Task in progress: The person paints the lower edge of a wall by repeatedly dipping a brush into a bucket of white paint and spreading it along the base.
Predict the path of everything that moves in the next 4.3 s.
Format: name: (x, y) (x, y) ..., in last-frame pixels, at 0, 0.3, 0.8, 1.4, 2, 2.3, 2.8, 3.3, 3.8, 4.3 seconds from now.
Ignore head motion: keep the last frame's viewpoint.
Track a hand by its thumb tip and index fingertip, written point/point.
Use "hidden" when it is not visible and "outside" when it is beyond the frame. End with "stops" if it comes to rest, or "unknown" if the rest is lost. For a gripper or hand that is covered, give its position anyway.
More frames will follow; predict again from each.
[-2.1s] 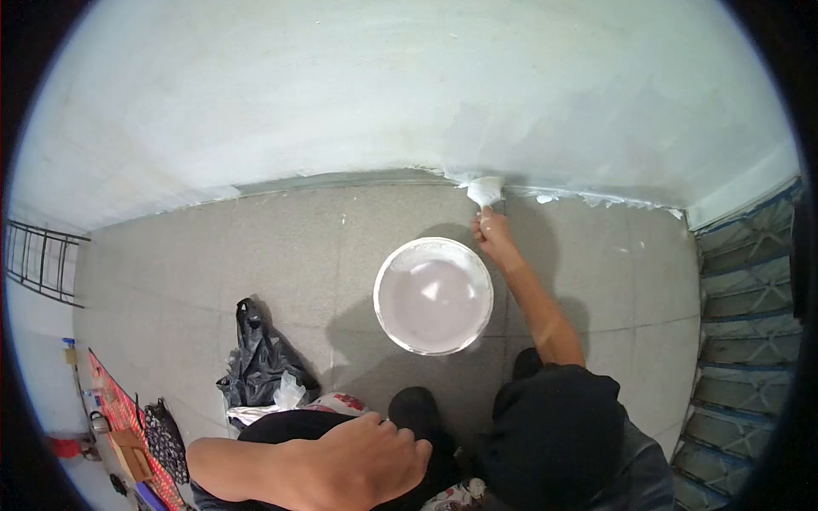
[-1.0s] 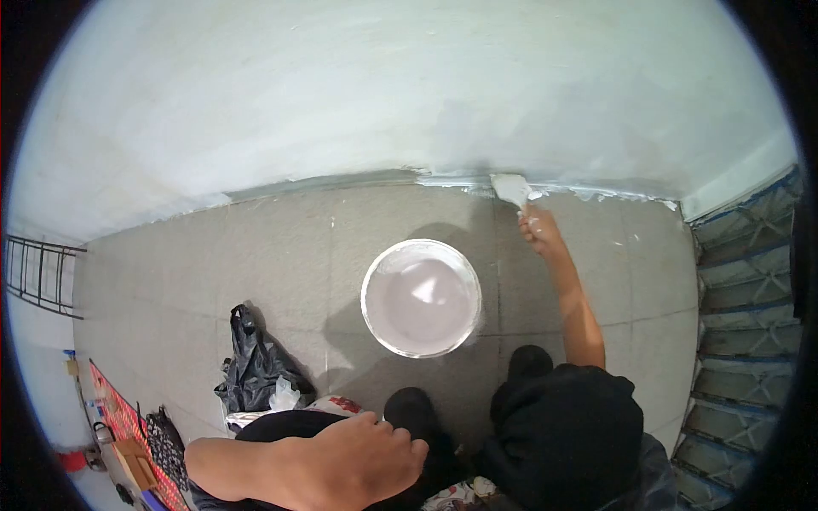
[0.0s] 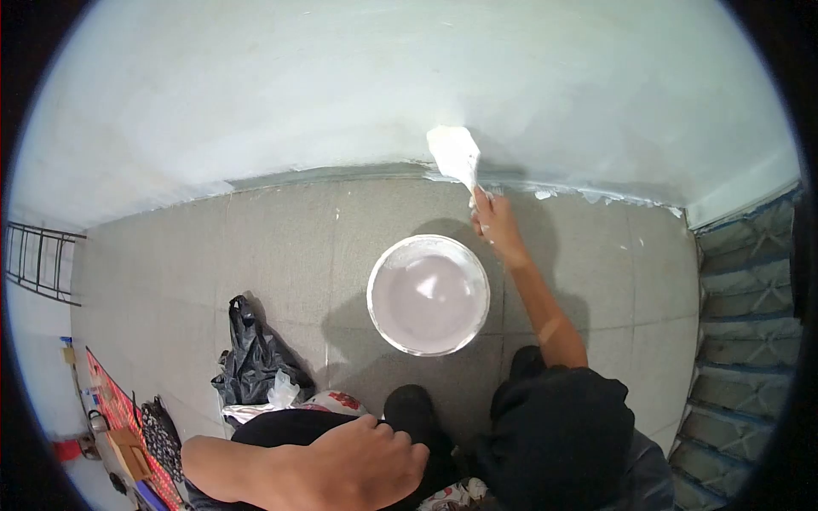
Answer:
wide paintbrush coated in white paint: (461, 164) (463, 192) (498, 158) (501, 159) (506, 191) (541, 142) (541, 128) (498, 185) (498, 75) (476, 178)
left hand: (400, 472)/(398, 451) (405, 470)/(400, 447) (403, 475)/(402, 449) (403, 475)/(399, 453) (407, 495)/(412, 455) (419, 499)/(427, 449) (427, 491)/(432, 441) (415, 490)/(412, 452) (402, 500)/(408, 465) (405, 503)/(407, 456)
right hand: (477, 189)/(476, 217) (479, 209)/(475, 226) (515, 171)/(508, 190) (515, 191)/(504, 212) (513, 203)/(503, 217) (559, 161)/(548, 181) (559, 163)/(544, 189) (505, 204)/(497, 223) (521, 124)/(507, 164) (487, 198)/(480, 219)

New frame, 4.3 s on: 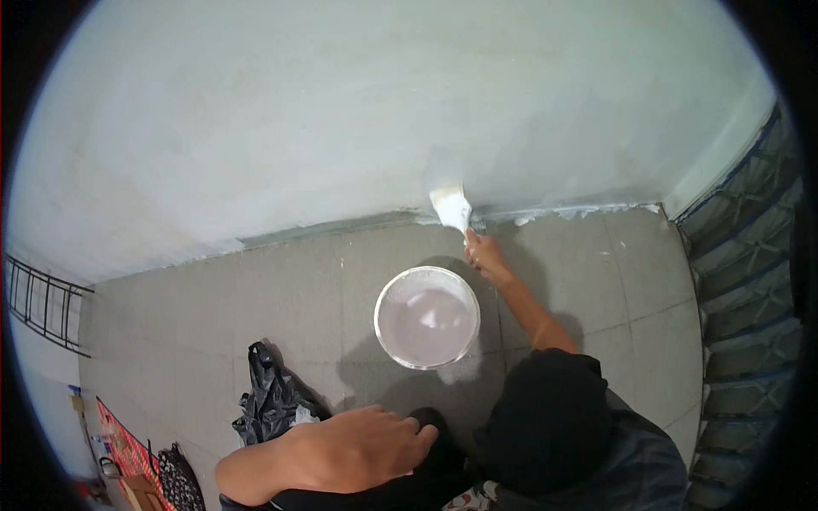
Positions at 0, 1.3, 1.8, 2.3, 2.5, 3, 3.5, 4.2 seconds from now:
wide paintbrush coated in white paint: (456, 215) (448, 220) (434, 187) (446, 214) (466, 219) (490, 224) (421, 226) (532, 213)
left hand: (418, 472)/(417, 434) (412, 454)/(411, 427) (413, 457)/(419, 430) (402, 444)/(415, 423) (404, 441)/(415, 420) (406, 448)/(414, 429) (403, 445)/(411, 429) (422, 439)/(427, 418)
right hand: (468, 230)/(465, 249) (461, 235)/(462, 254) (449, 192)/(445, 212) (462, 233)/(469, 250) (479, 238)/(485, 251) (488, 243)/(490, 251) (431, 234)/(442, 245) (550, 230)/(542, 225)

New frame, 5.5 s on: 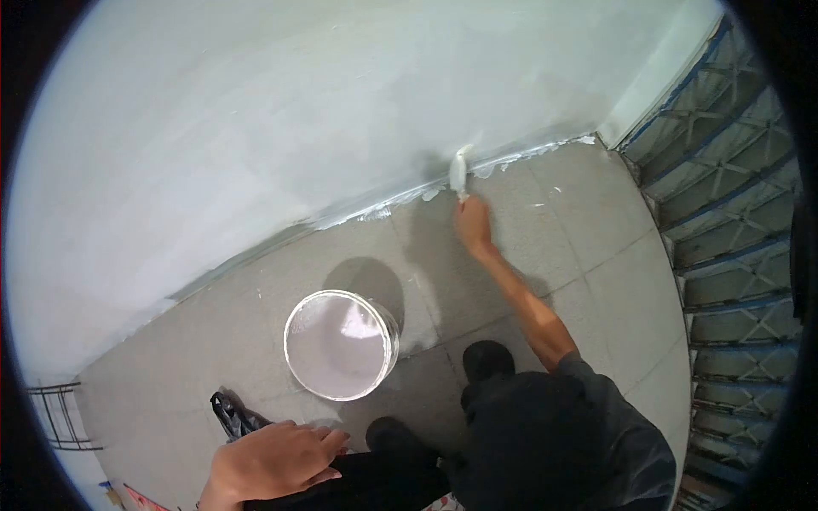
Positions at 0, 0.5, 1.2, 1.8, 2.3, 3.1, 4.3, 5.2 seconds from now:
wide paintbrush coated in white paint: (459, 176) (482, 184) (435, 222) (356, 374) (324, 359) (286, 365) (282, 380) (273, 341)
white bucket of paint: (340, 345) (340, 345) (340, 345) (340, 345) (335, 345) (303, 363) (287, 378) (292, 370)
left hand: (345, 472)/(333, 449) (342, 486)/(345, 455) (320, 505)/(308, 478) (296, 428)/(268, 442) (291, 370)/(291, 378) (262, 381)/(266, 387) (248, 396)/(243, 389) (257, 399)/(253, 388)
right hand: (458, 202)/(461, 208) (497, 199)/(504, 206) (459, 240)/(454, 256) (397, 377)/(417, 360) (344, 348)/(347, 340) (294, 353)/(295, 348) (293, 380)/(298, 377) (309, 344)/(327, 364)

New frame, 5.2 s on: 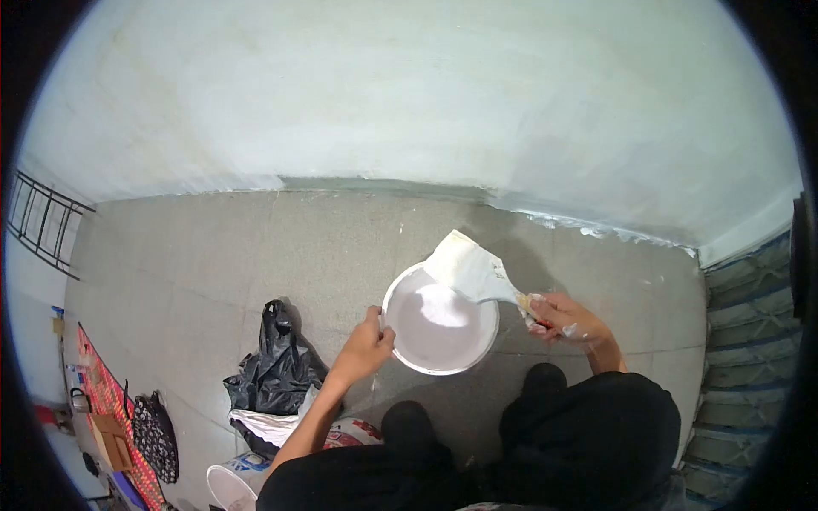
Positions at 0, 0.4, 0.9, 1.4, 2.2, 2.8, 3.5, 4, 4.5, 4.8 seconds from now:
wide paintbrush coated in white paint: (483, 277) (499, 219) (487, 215) (496, 190) (483, 210) (494, 201) (497, 208) (485, 217) (494, 188) (500, 178)
white bucket of paint: (440, 317) (451, 306) stops
left hand: (389, 329)/(383, 316) (410, 328)/(398, 317) stops
right hand: (533, 296)/(536, 322) (533, 244)/(531, 262) (496, 230)/(495, 242) (510, 202)/(508, 215) (489, 235)/(483, 251) (503, 214)/(498, 226) (500, 233)/(493, 245) (489, 230)/(486, 240) (507, 199)/(510, 194) (512, 197)/(509, 207)

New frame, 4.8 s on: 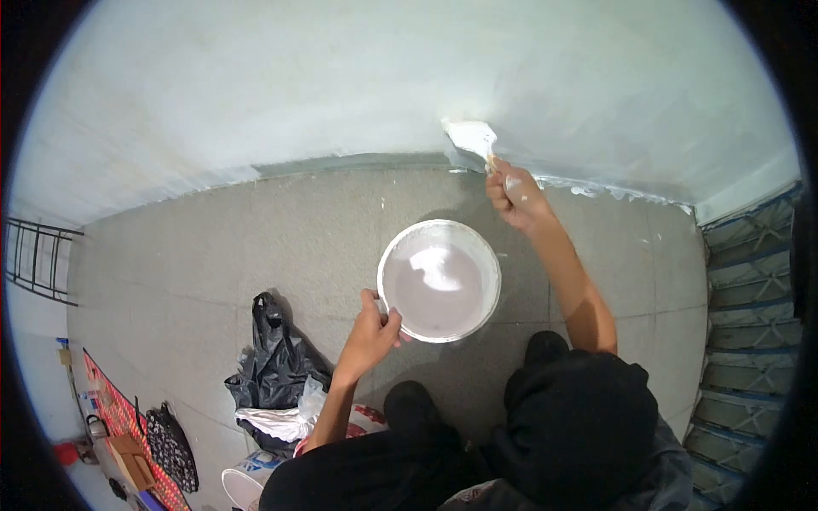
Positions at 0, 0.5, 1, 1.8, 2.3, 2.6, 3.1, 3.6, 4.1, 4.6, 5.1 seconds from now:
wide paintbrush coated in white paint: (478, 141) (488, 179) (458, 174) (481, 170) (476, 169) (470, 145) (461, 130) (456, 183) (461, 149) (540, 187) (492, 167)
white bucket of paint: (438, 281) (439, 280) (439, 280) (438, 281) (437, 281) (438, 281) (438, 280) (439, 281) (438, 281) (436, 287) (390, 302)
left hand: (397, 309)/(388, 302) (398, 310)/(386, 303) (397, 309)/(387, 302) (397, 309)/(386, 302) (396, 311)/(385, 304) (395, 309)/(385, 303) (396, 310)/(387, 303) (395, 308)/(386, 303) (395, 309)/(387, 304) (388, 311)/(380, 301) (343, 330)/(335, 321)
right hand: (493, 160)/(491, 171) (494, 191)/(492, 199) (460, 180)/(461, 182) (503, 176)/(505, 176) (481, 177)/(481, 182) (480, 155)/(479, 166) (474, 170)/(472, 187) (466, 199)/(461, 213) (480, 171)/(476, 185) (546, 205)/(540, 222) (489, 181)/(483, 196)

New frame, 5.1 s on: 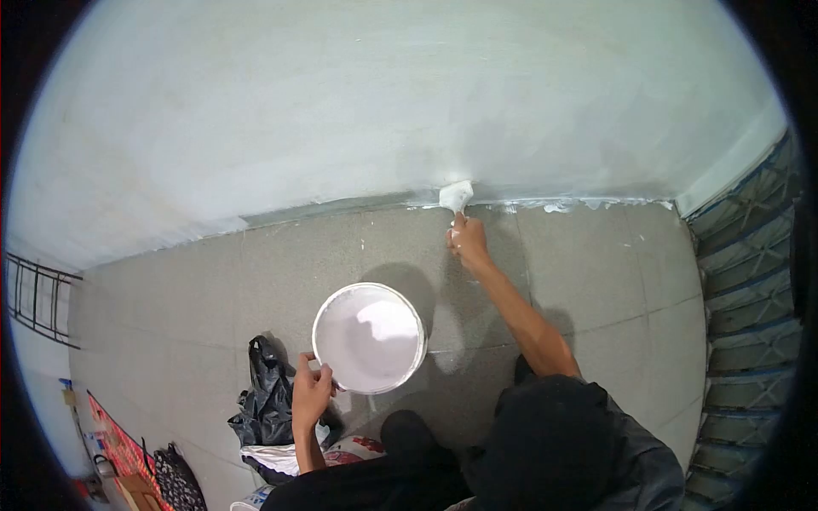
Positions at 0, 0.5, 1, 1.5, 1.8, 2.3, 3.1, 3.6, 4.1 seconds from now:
wide paintbrush coated in white paint: (456, 199) (459, 179) (458, 209) (476, 210) (423, 206) (396, 266) (350, 338) (336, 333) (344, 342)
white bucket of paint: (369, 337) (360, 341) (359, 340) (360, 341) (361, 341) (363, 340) (365, 342) (353, 342) (353, 341)
left hand: (328, 366)/(321, 358) (320, 370)/(313, 362) (320, 370)/(315, 363) (321, 371)/(317, 361) (321, 371)/(323, 361) (329, 375)/(328, 363) (338, 375)/(327, 350) (323, 377)/(307, 349) (324, 375)/(307, 352)
right hand: (455, 213)/(451, 229) (476, 216)/(473, 238) (468, 232)/(466, 248) (474, 226)/(470, 244) (421, 226)/(425, 247) (451, 270)/(473, 290) (374, 340)/(377, 338) (358, 341)/(361, 342) (365, 349)/(366, 351)

